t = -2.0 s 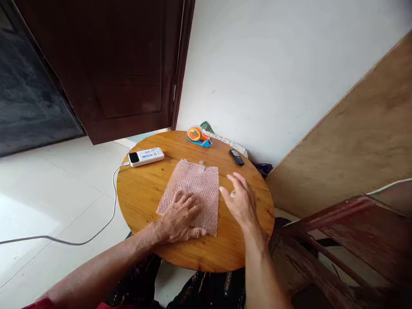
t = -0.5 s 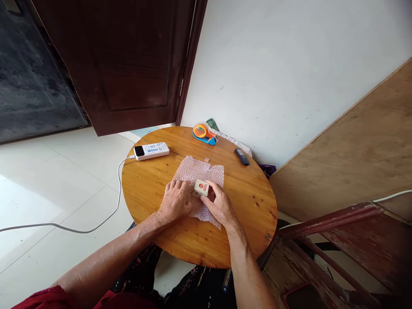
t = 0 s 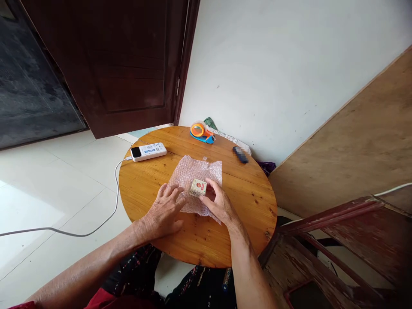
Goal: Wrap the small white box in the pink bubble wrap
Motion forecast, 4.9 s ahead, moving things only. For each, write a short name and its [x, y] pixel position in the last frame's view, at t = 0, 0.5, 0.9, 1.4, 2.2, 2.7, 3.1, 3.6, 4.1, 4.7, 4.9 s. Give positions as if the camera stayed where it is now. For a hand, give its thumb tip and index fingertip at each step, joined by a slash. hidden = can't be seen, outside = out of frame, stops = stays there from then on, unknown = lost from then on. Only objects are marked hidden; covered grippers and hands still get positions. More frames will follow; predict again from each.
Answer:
pink bubble wrap sheet: [196, 185] [196, 185] [199, 177] [199, 187] [196, 188] [192, 185] [194, 185] [204, 197] [204, 194] [196, 191] [194, 189]
small white box with red logo: [198, 188] [198, 187] [201, 188] [197, 201] hidden hidden hidden hidden hidden hidden hidden
left hand: [178, 218]/[188, 203] [187, 202]/[189, 202] [194, 185]/[196, 186] [189, 198]/[191, 198] [186, 192]/[189, 186] [173, 189]/[171, 179] [178, 188]/[180, 188] [188, 199]/[188, 203] [195, 201]/[196, 195] [201, 200]/[196, 199] [197, 200]/[201, 190]
right hand: [202, 195]/[202, 179] [200, 194]/[200, 182] [219, 186]/[210, 178] [206, 202]/[207, 208] [191, 207]/[188, 199] [185, 202]/[186, 199] [185, 201]/[187, 195] [222, 210]/[228, 199] [209, 202]/[220, 189] [200, 191]/[203, 183] [201, 198]/[199, 184]

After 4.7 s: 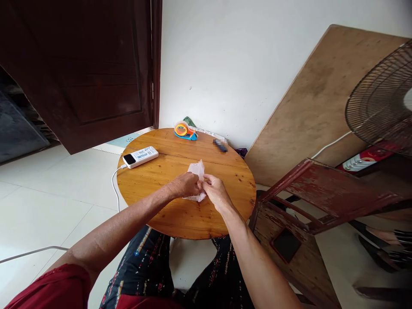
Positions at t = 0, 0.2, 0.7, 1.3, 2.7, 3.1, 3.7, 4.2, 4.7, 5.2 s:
pink bubble wrap sheet: [197, 181] [196, 179] [196, 179] [196, 180] [196, 198] [196, 183] [196, 182] [195, 180] stops
left hand: [200, 189]/[196, 190] [197, 190]/[198, 181] [193, 189]/[195, 171] [193, 191]/[197, 186] [189, 204]/[197, 189] [193, 184]/[188, 188] [197, 185]/[193, 169] [194, 182]/[190, 166] [192, 177]/[190, 166] [192, 174]/[190, 167]
right hand: [198, 182]/[198, 175] [201, 187]/[196, 177] [204, 183]/[194, 173] [206, 179]/[207, 175] [199, 205]/[197, 193] [198, 184]/[197, 188] [197, 174]/[195, 174] [198, 171]/[195, 174] [197, 167]/[195, 172] [197, 178]/[190, 173]

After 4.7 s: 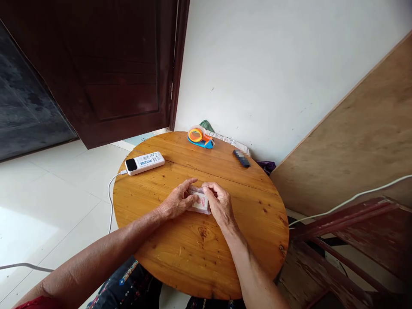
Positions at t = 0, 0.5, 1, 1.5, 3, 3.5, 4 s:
left hand: [198, 197]/[198, 180] [199, 193]/[198, 182] [198, 196]/[197, 183] [201, 197]/[197, 180] [197, 202]/[199, 195] stops
right hand: [205, 186]/[202, 191] [204, 200]/[196, 192] [203, 201]/[199, 197] [203, 201]/[202, 199] [202, 162]/[197, 156] [207, 177]/[212, 190] [206, 179]/[207, 186]

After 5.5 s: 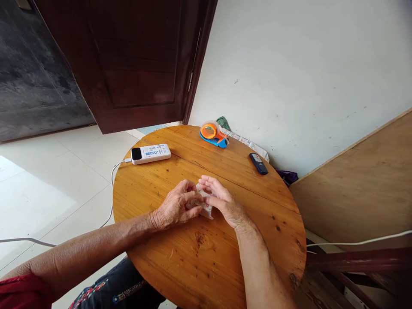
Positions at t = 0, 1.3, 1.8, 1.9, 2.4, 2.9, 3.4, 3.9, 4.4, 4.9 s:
pink bubble wrap sheet: [205, 203] [203, 201] [205, 201] [206, 202] [204, 208] [201, 208] [204, 206] [199, 205] [198, 197] [202, 192]
small white box with red logo: hidden [203, 201] [206, 202] [205, 205] [199, 222] [199, 220] [199, 227] [195, 220] [197, 214] [196, 206]
left hand: [200, 206]/[204, 201] [192, 197]/[195, 197] [194, 201]/[194, 201] [194, 201]/[193, 198] [202, 203]/[201, 189] [196, 201]/[204, 186] [186, 182]/[194, 174] [202, 199]/[194, 181] [178, 167]/[176, 170] [174, 172]/[174, 161]
right hand: [203, 198]/[202, 178] [204, 210]/[205, 203] [213, 185]/[214, 191] [216, 182]/[216, 187] [225, 175]/[224, 182] [203, 191]/[210, 200] [224, 179]/[227, 189] [215, 183]/[212, 185] [228, 176]/[229, 188] [231, 177]/[230, 185]

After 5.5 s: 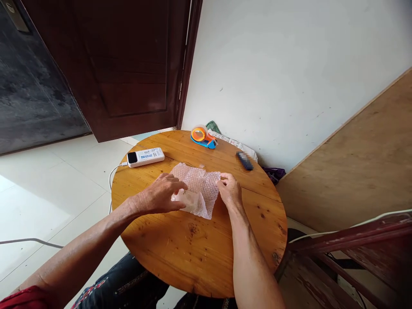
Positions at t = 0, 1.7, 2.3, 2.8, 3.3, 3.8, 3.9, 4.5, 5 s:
pink bubble wrap sheet: [195, 189] [184, 208] [182, 204] stops
small white box with red logo: [190, 202] [190, 202] [190, 202] [238, 200] [237, 203] [237, 203] [237, 203] [237, 202] [191, 200]
left hand: [183, 205]/[187, 195] [188, 246]/[194, 242] [203, 235]/[204, 226] [203, 236]/[205, 225] [201, 234]/[205, 225] [164, 199]/[166, 195] [169, 205]/[173, 202] [193, 255]/[196, 238] [186, 247]/[187, 242]
right hand: [218, 181]/[217, 176] [218, 184]/[221, 175] [202, 196]/[201, 180] [239, 202]/[242, 190] [208, 208]/[201, 198] [207, 209]/[199, 201] [207, 209]/[199, 201] [238, 203]/[244, 192] [192, 207]/[192, 190]

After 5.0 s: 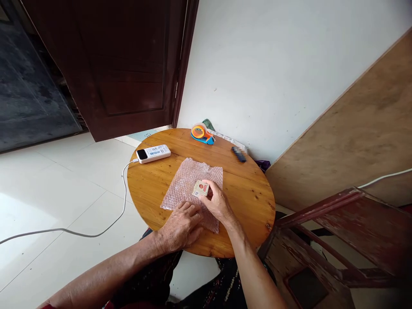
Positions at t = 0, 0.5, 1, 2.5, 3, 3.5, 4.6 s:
pink bubble wrap sheet: [195, 191] [195, 191] [198, 186] [200, 189] [202, 184] [197, 183] [205, 191]
small white box with red logo: [201, 189] [200, 189] [201, 189] [198, 199] hidden hidden hidden
left hand: [201, 227]/[201, 223] [177, 213]/[182, 213] [184, 197]/[186, 200] [195, 191]/[194, 193] [195, 188]/[193, 186] [176, 188]/[175, 184] [197, 197]/[196, 197]
right hand: [201, 195]/[200, 181] [202, 198]/[200, 183] [199, 198]/[199, 183] [209, 194]/[209, 198] [198, 205]/[192, 199] [193, 203]/[191, 199] [213, 202]/[220, 192]

